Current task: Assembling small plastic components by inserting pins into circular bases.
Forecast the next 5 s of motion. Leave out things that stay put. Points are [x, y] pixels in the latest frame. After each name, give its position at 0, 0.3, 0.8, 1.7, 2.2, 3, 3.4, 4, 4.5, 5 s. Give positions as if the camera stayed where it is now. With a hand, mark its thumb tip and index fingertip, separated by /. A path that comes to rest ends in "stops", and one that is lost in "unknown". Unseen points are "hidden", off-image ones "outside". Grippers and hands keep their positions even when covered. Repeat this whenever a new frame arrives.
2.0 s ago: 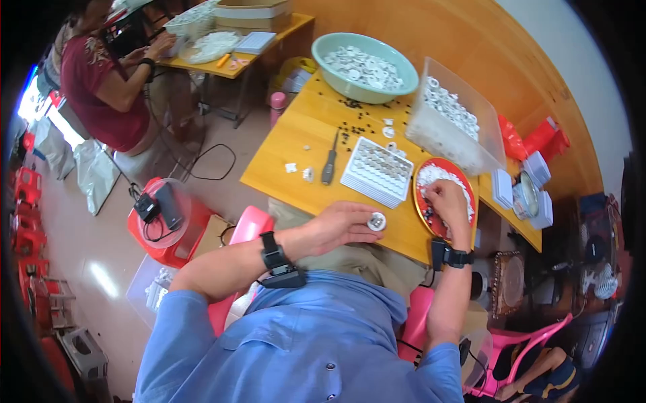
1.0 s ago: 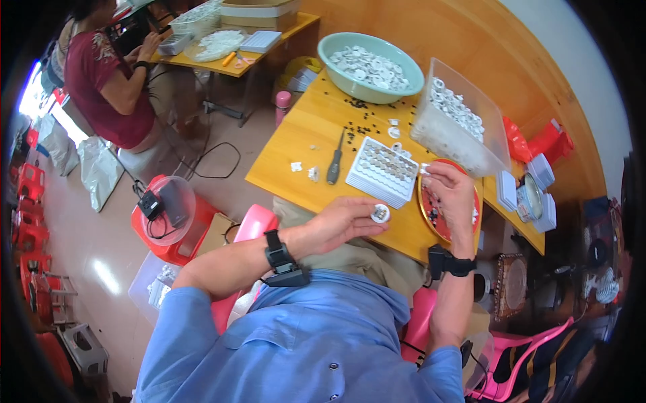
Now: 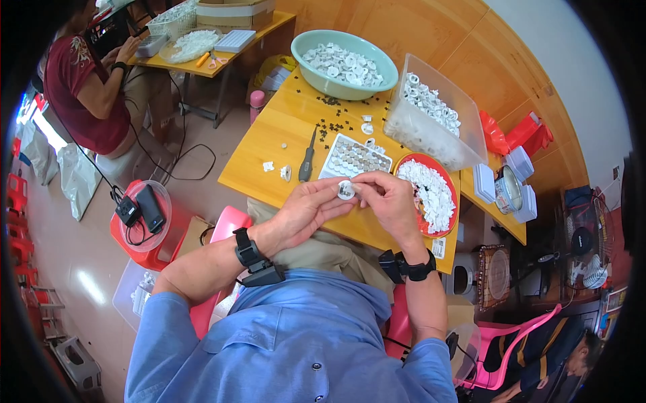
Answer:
white round plastic base: [345, 190] [345, 191] [344, 194] [344, 194] [347, 188] [348, 176] [347, 179] [342, 192] [344, 192] hidden
left hand: [339, 184]/[353, 183] [339, 186]/[352, 182] [343, 191]/[350, 184] [341, 194]/[343, 188] [343, 191]/[351, 177] [335, 185]/[341, 170] [339, 181]/[344, 170] [339, 189]/[348, 178] [341, 191]/[350, 176] [361, 217]/[369, 219]
right hand: [358, 191]/[354, 186] [357, 189]/[355, 186] [352, 192]/[352, 186] [350, 192]/[349, 188] [356, 188]/[353, 185] [356, 186]/[360, 177] [355, 186]/[356, 179] [351, 191]/[351, 185] [354, 190]/[354, 185] [381, 101]/[376, 91]

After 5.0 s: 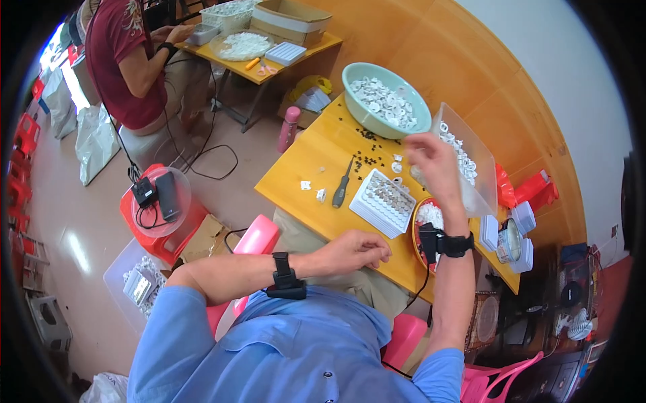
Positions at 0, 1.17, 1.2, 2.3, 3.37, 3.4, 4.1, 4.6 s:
white round plastic base: [321, 194] [380, 220] [381, 223] [368, 221] [367, 214] stops
left hand: [382, 248]/[388, 250] [367, 215]/[376, 221] [368, 214]/[377, 220] [361, 213]/[373, 215] [358, 209]/[371, 206] [358, 209]/[371, 206] [358, 205]/[368, 205] [360, 210]/[369, 211]
right hand: [418, 147]/[416, 137] [389, 215]/[382, 210] [389, 219]/[383, 214] [395, 209]/[392, 205] [378, 217]/[378, 217] [378, 217]/[378, 218] [406, 207]/[404, 203] [396, 210]/[393, 206]

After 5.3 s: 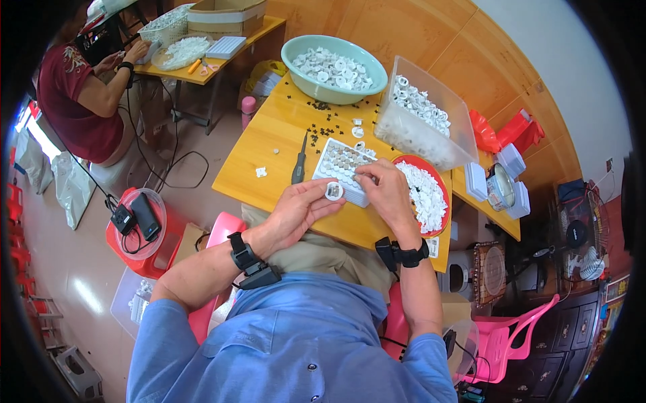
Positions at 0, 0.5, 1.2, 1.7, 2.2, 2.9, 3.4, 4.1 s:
white round plastic base: [334, 191] [333, 189] [329, 187] [334, 186] [335, 187] [330, 191] [343, 210] [350, 245]
left hand: [323, 184]/[338, 182] [322, 184]/[336, 181] [322, 182]/[333, 181] [327, 182]/[339, 177] [330, 187]/[338, 179] [332, 190]/[336, 185] [345, 205]/[349, 204] [355, 245]/[356, 240]
right hand: [363, 178]/[361, 172] [354, 179]/[353, 175] [338, 188]/[338, 187] [343, 185]/[343, 181] [349, 188]/[350, 181] [349, 187]/[350, 181] [354, 170]/[354, 165] [279, 170]/[276, 164]

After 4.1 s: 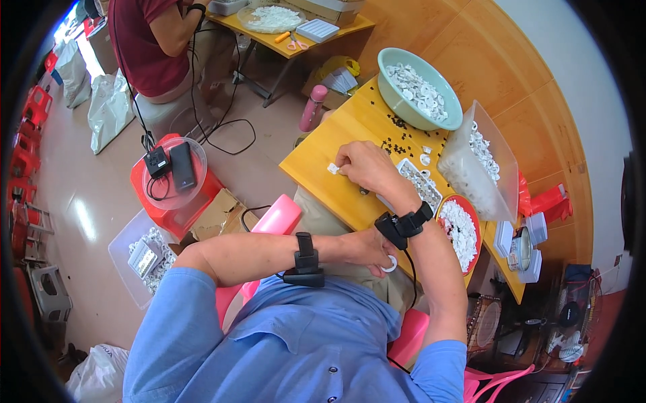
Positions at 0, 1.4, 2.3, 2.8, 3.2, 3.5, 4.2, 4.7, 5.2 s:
white round plastic base: [390, 263] [393, 218] [399, 213] [398, 216] [397, 215] [397, 213] stops
small white plastic cover: [333, 168] [409, 212] [415, 208] [404, 217] [403, 216] [403, 213] [401, 211] hidden hidden
left hand: [395, 265]/[395, 260] [395, 207]/[400, 210] [395, 205]/[404, 208] [394, 206]/[403, 209] [393, 205]/[402, 208] [391, 202]/[400, 204] stops
right hand: [346, 170]/[343, 163] [411, 220]/[409, 207] [419, 212]/[415, 207] [407, 220]/[406, 212] [405, 219]/[405, 212] [409, 217]/[408, 213] [405, 214]/[405, 209] stops

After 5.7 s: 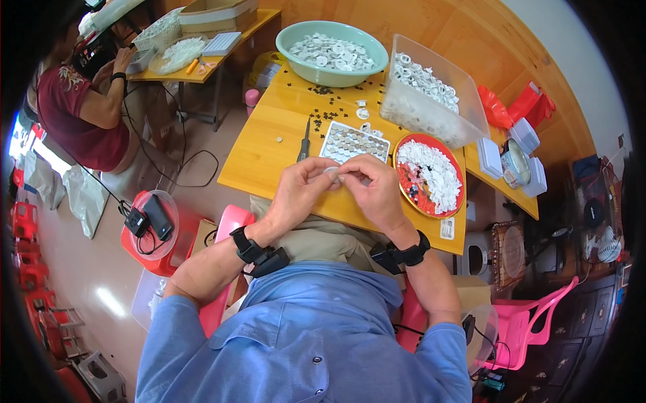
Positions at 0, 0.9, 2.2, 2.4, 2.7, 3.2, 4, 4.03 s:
white round plastic base: [333, 175] [340, 172] [343, 167] [343, 165] [339, 162] [338, 166] hidden hidden
left hand: [333, 171]/[338, 168] [337, 175]/[345, 160] [329, 168]/[334, 157] [333, 171]/[336, 154] [339, 172]/[343, 153] [328, 172]/[334, 158] [346, 181]/[358, 177] [349, 183]/[360, 180]
right hand: [347, 174]/[344, 170] [348, 170]/[348, 164] [353, 174]/[355, 170] [353, 171]/[357, 164] [344, 179]/[352, 167] [339, 181]/[344, 171] [400, 67]/[395, 57] [392, 63]/[387, 53]

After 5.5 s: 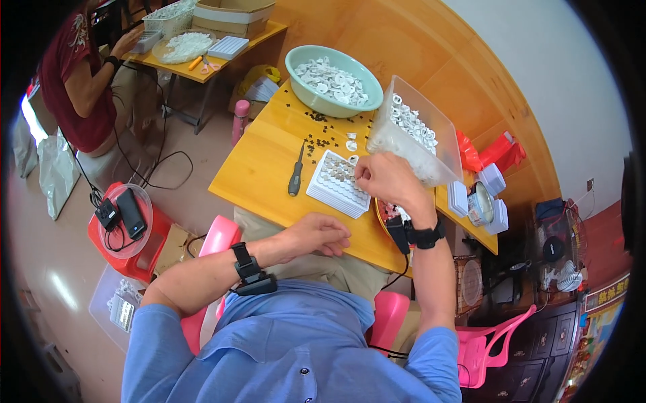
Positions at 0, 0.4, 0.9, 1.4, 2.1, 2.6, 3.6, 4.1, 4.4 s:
white round plastic base: [353, 159] [353, 159] [351, 159] [355, 176] [339, 218] [324, 205] [328, 210] stops
left hand: [344, 233]/[348, 236] [343, 231]/[346, 235] [339, 231]/[341, 236] [328, 198]/[337, 196] [335, 212]/[344, 209] [321, 199]/[332, 198] [324, 202]/[335, 202] stops
right hand: [365, 180]/[364, 176] [378, 171]/[375, 168] [361, 157]/[363, 157] [368, 174]/[365, 176] [362, 206]/[360, 201] [415, 202]/[412, 198] [394, 194]/[393, 188] [364, 193]/[363, 189] [363, 194]/[363, 190]

